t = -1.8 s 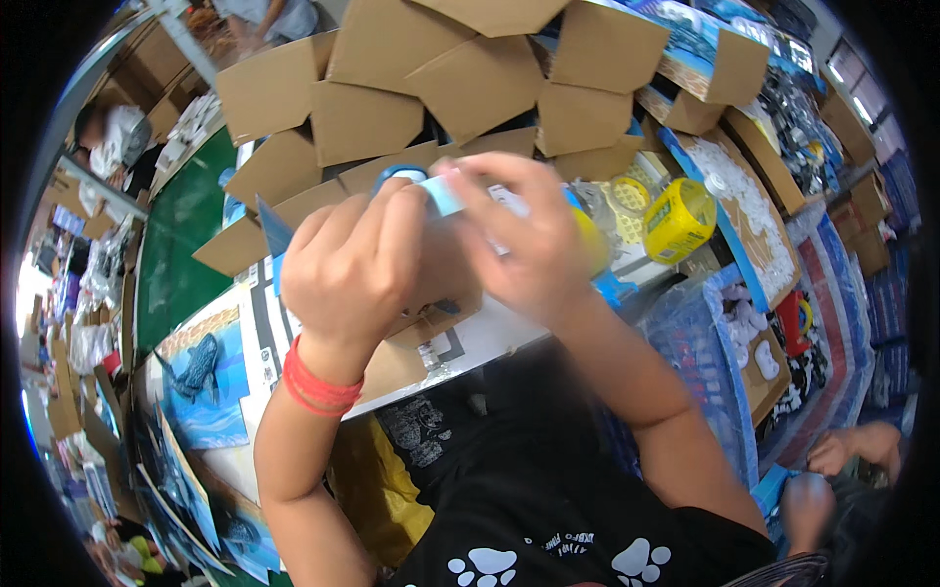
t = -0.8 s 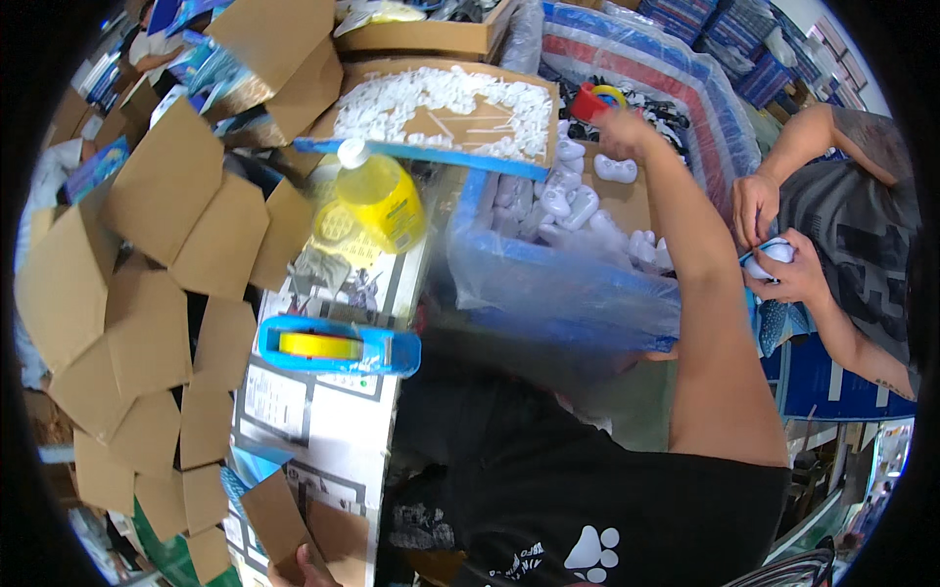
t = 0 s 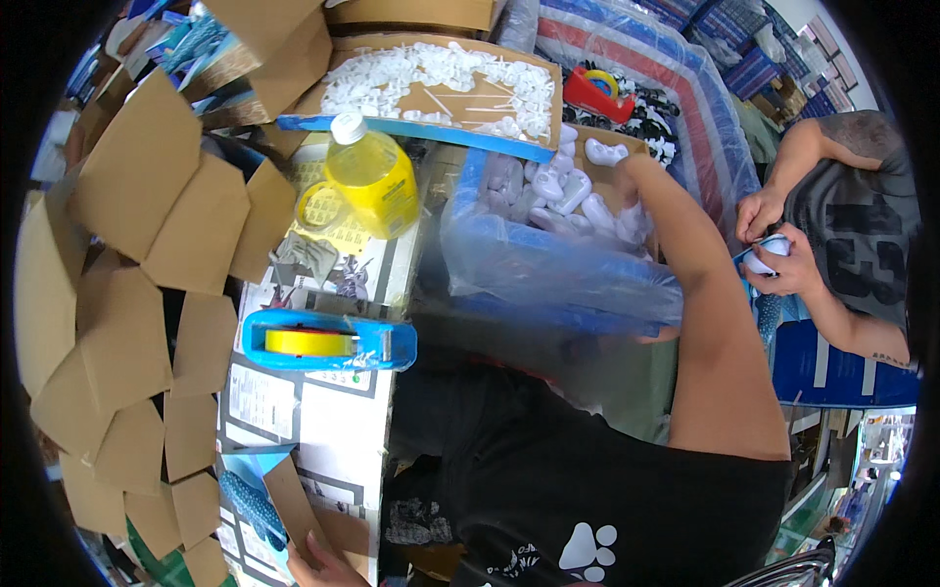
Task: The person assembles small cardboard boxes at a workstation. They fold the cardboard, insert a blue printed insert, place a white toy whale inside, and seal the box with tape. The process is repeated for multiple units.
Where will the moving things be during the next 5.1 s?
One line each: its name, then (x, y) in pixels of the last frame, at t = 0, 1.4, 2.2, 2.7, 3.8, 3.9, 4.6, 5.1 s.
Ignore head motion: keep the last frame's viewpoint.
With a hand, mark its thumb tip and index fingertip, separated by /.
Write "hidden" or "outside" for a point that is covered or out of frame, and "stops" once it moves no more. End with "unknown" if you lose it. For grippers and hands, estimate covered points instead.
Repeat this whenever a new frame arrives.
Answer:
blue cardboard insert with toy whale shark: (276, 511) (297, 530) (297, 530) (297, 530) (279, 523) (279, 522) (307, 517) (317, 516)
white toy remote control: hidden (415, 514) (382, 513) (359, 573) (259, 501) (260, 498) (256, 482) (263, 475)
small white plastic tie: hidden hidden (350, 448) hidden (296, 452) (297, 451) hidden hidden
left hand: (313, 533)/(299, 548) (393, 532)/(390, 511) (389, 517)/(387, 491) (384, 560)/(376, 551) (267, 499)/(233, 481) (270, 498)/(240, 482) (249, 482)/(253, 470) (260, 479)/(263, 468)
right hand: (618, 201)/(620, 193) (396, 84)/(403, 77) (351, 437)/(325, 429) (397, 578)/outside (296, 456)/(307, 455) (298, 456)/(308, 456) (303, 459)/(308, 462) (305, 457)/(307, 456)

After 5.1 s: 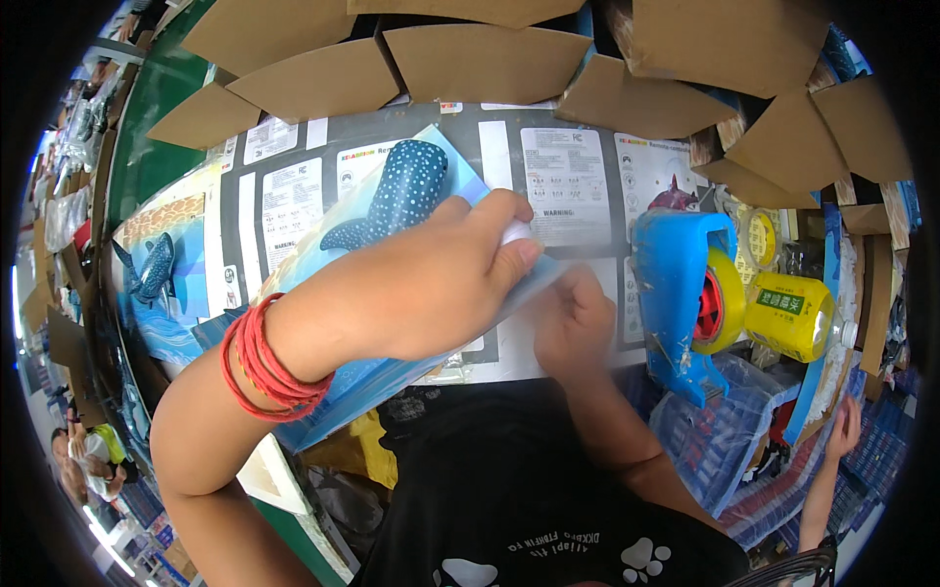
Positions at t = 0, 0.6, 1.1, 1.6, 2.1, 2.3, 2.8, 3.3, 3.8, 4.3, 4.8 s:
blue cardboard insert with toy whale shark: (389, 271) (399, 276) (411, 291) (410, 294) (402, 302) (403, 303) (405, 312) (403, 319) (411, 321) stops
white toy remote control: (511, 238) (513, 243) (530, 236) (516, 253) (492, 271) (497, 273) (498, 279) (495, 277) (501, 284) stops
left hand: (524, 248)/(506, 224) (523, 251)/(503, 236) (517, 274)/(522, 246) (523, 276)/(524, 248) (524, 265)/(522, 235) (529, 268)/(523, 241) (532, 274)/(524, 246) (527, 274)/(521, 242) (530, 275)/(526, 254) (533, 282)/(531, 248) (535, 284)/(531, 248)
right hand: (534, 283)/(536, 286) (534, 284)/(538, 291) (541, 274)/(552, 275) (555, 268)/(532, 281) (535, 285)/(532, 276) (549, 286)/(552, 272) (550, 294)/(555, 278) (538, 296)/(541, 281) (554, 288)/(553, 284) (545, 297)/(544, 295) (549, 298)/(557, 288)

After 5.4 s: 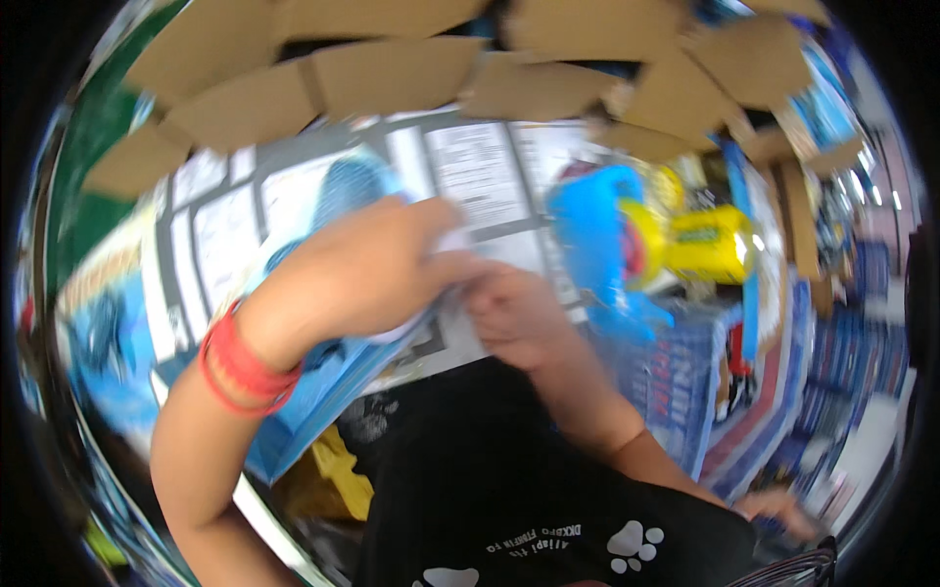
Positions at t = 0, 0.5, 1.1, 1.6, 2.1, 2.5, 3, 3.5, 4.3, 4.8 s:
blue cardboard insert with toy whale shark: (338, 316) (319, 301) (327, 321) (288, 313) (288, 313) (288, 313) (316, 344) (337, 366) (367, 379) (370, 373)
white toy remote control: (433, 271) (438, 268) (441, 287) (405, 302) (405, 302) (405, 302) (408, 276) (425, 262) (455, 257) (456, 256)
small white plastic tie: hidden hidden hidden (687, 344) (439, 429) hidden hidden hidden hidden hidden
left hand: (462, 260)/(450, 232) (459, 301)/(442, 212) (414, 299)/(422, 207) (513, 405)/(514, 378) (416, 439)/(416, 436) (414, 410)/(411, 398) (404, 308)/(412, 224) (422, 306)/(415, 220) (441, 313)/(413, 236) (449, 318)/(416, 216)
right hand: (467, 277)/(452, 278) (796, 245)/(793, 241) (771, 230)/(769, 236) (693, 343)/(701, 346) (429, 455)/(413, 404) (454, 406)/(449, 390) (424, 337)/(423, 341) (435, 321)/(432, 333) (448, 314)/(419, 337) (438, 324)/(418, 326)

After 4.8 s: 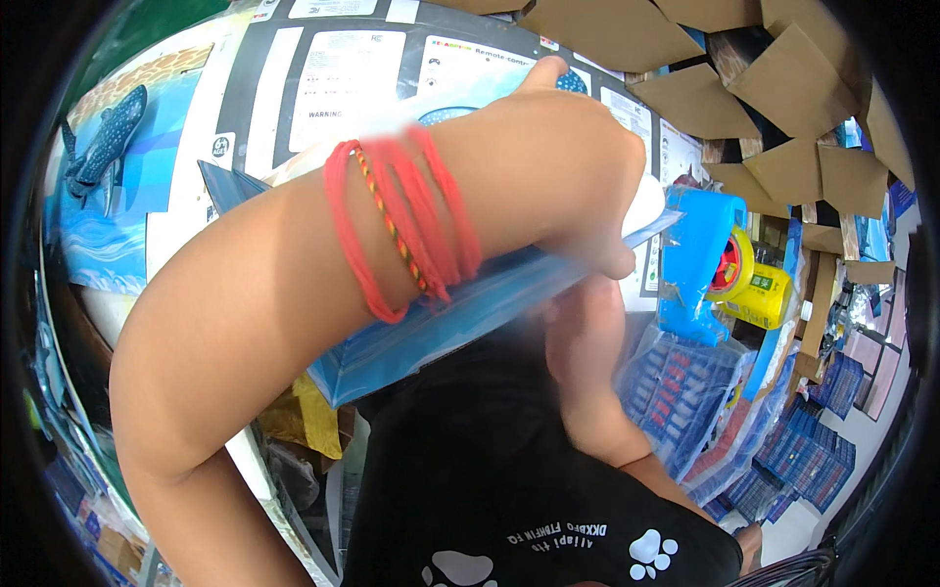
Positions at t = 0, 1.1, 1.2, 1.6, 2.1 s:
right hand: (584, 260)/(550, 255) (578, 265)/(542, 261) (581, 262)/(549, 256) (572, 265)/(549, 256) (556, 274)/(557, 268)

